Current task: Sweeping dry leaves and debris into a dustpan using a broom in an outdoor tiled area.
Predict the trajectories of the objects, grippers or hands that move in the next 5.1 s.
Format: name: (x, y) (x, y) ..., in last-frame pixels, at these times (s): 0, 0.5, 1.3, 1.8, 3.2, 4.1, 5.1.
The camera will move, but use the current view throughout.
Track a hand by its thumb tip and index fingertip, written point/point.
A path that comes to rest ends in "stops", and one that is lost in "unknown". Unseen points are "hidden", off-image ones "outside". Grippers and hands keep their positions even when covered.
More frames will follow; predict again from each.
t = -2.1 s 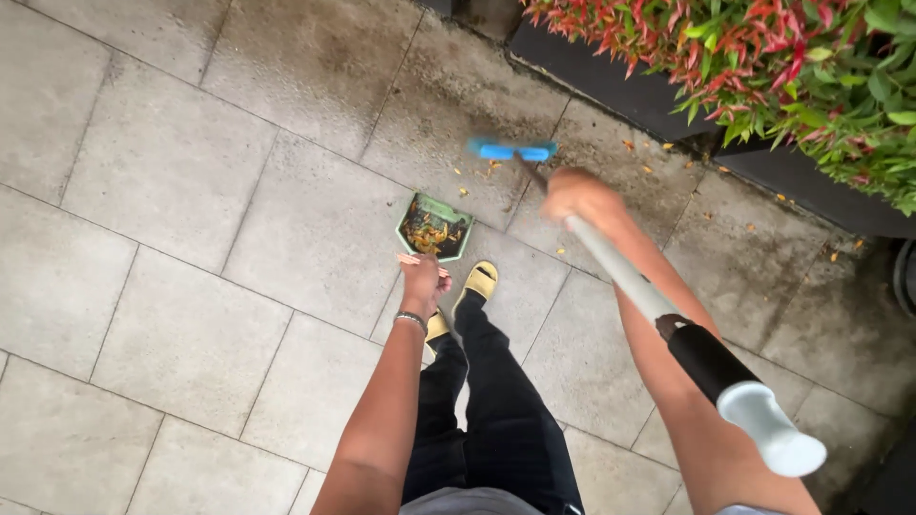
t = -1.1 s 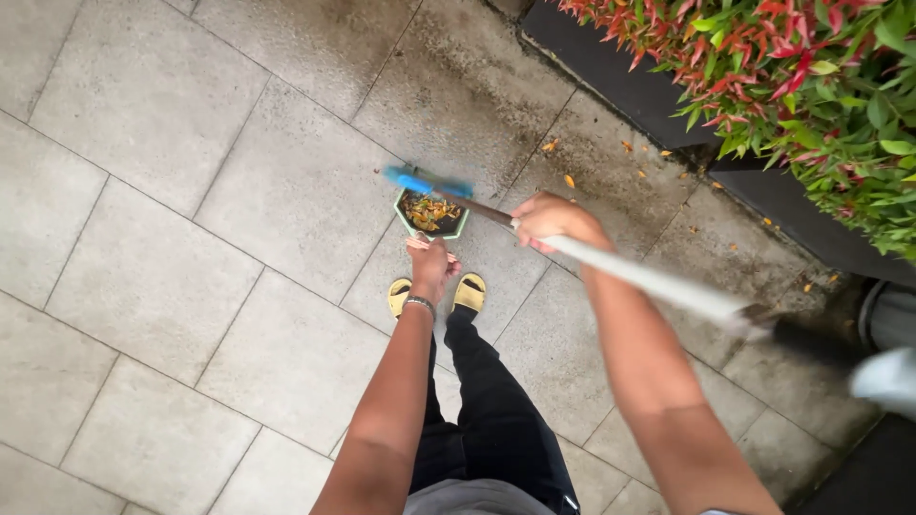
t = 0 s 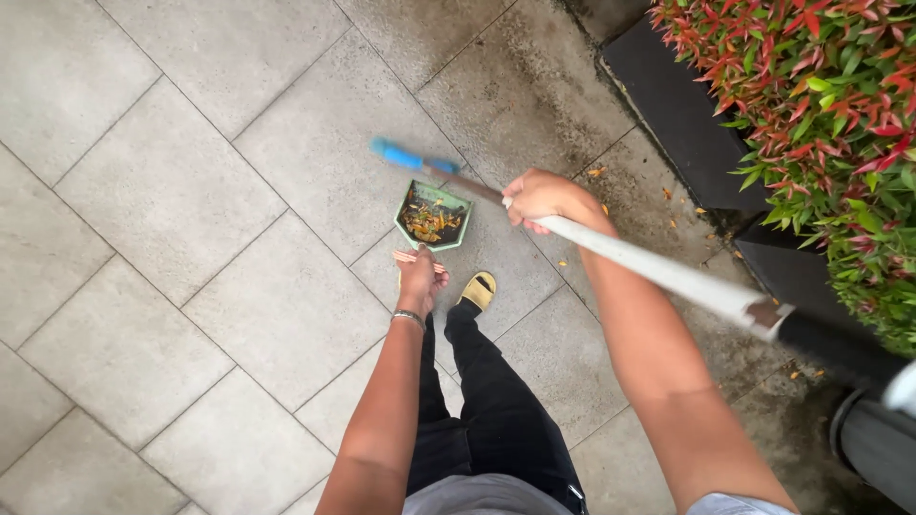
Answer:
left hand: (430, 253)/(424, 254) (519, 256)/(504, 248) (608, 287)/(601, 287) (603, 292)/(598, 294) (582, 309)/(562, 291) (566, 311)/(547, 293) (537, 327)/(527, 326)
right hand: (514, 224)/(510, 203) (636, 259)/(641, 234) (737, 322)/(721, 311) (714, 350)/(699, 324) (700, 386)/(691, 357) (675, 366)/(674, 336) (630, 333)/(632, 310)

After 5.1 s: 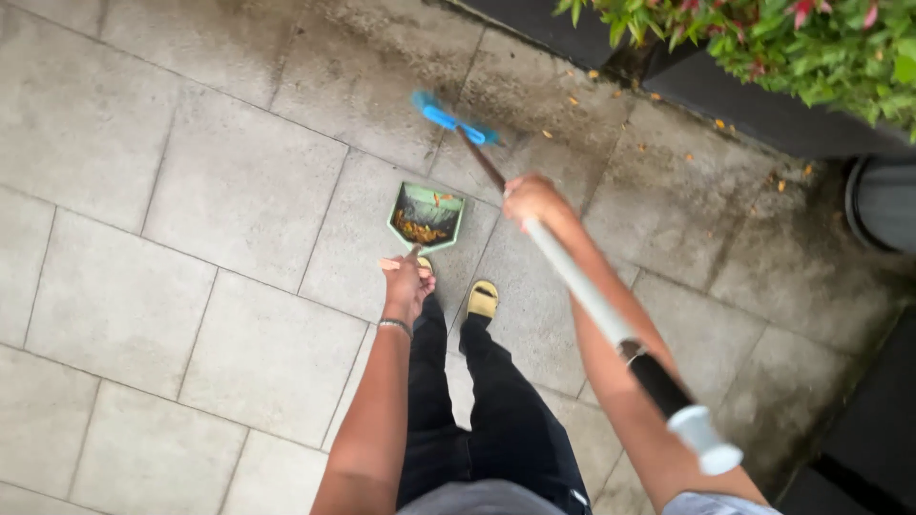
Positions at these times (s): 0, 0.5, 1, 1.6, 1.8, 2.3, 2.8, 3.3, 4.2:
left hand: (417, 253)/(413, 259) (427, 275)/(424, 272) (514, 245)/(510, 244) (605, 186)/(586, 185) (610, 173)/(595, 174) (624, 167)/(617, 173) (631, 171)/(628, 177) (631, 173)/(626, 183) (581, 196)/(572, 196)
right hand: (503, 214)/(504, 192) (514, 240)/(507, 218) (625, 226)/(630, 208) (692, 119)/(699, 108) (681, 92)/(692, 77) (723, 133)/(724, 124) (667, 117)/(674, 105) (709, 108)/(719, 94) (694, 143)/(691, 137)

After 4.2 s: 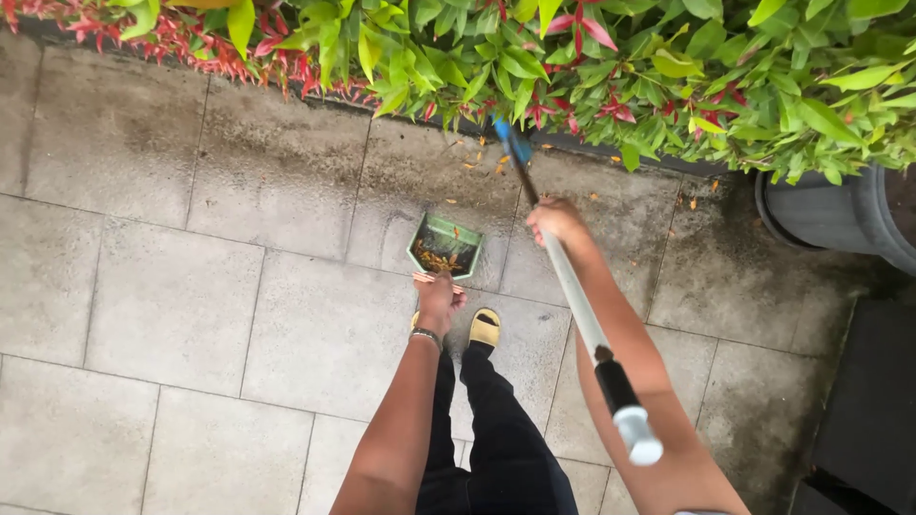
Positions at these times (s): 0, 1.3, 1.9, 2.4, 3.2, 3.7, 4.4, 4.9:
left hand: (448, 279)/(442, 279) (454, 278)/(452, 280) (454, 275)/(454, 278) (445, 277)/(441, 277) (420, 289)/(420, 288) (483, 281)/(481, 282) (551, 314)/(546, 315) (560, 313)/(538, 305)
right hand: (528, 219)/(529, 211) (545, 257)/(542, 234) (548, 251)/(549, 225) (517, 281)/(509, 258) (480, 298)/(486, 293) (578, 274)/(579, 261) (628, 258)/(629, 257) (634, 291)/(632, 289)

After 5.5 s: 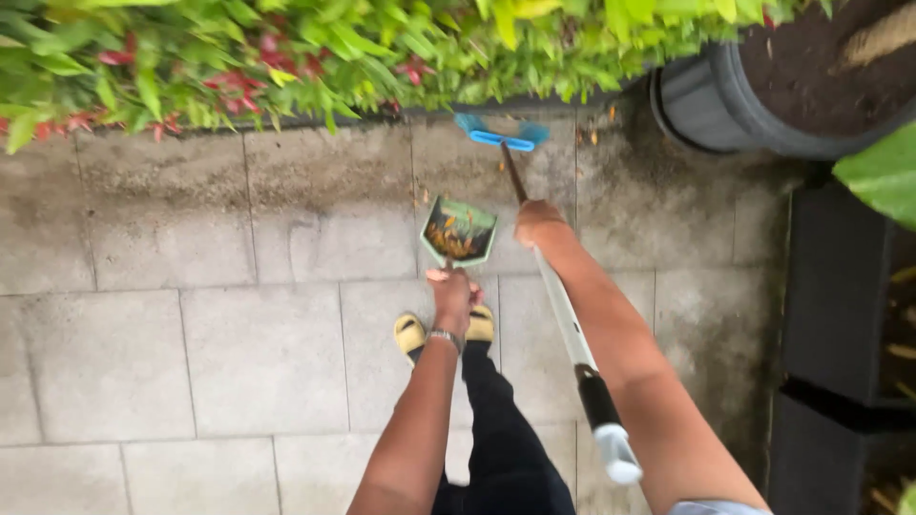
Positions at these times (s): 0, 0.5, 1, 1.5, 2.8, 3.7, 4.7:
left hand: (461, 272)/(461, 272) (483, 261)/(470, 257) (523, 254)/(514, 253) (584, 227)/(560, 234) (558, 244)/(545, 247) (446, 308)/(439, 306) (408, 323)/(405, 320)
right hand: (527, 231)/(530, 230) (548, 221)/(553, 215) (624, 269)/(621, 262) (686, 207)/(690, 200) (689, 310)/(682, 312) (530, 321)/(525, 308) (461, 313)/(464, 308)

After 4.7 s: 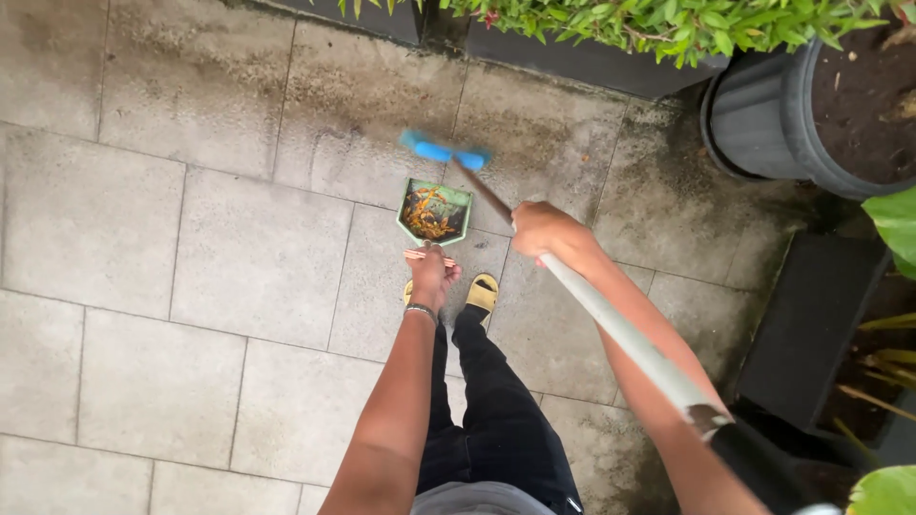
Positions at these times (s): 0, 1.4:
left hand: (442, 253)/(438, 251) (553, 256)/(545, 255)
right hand: (526, 241)/(523, 241) (646, 316)/(644, 310)

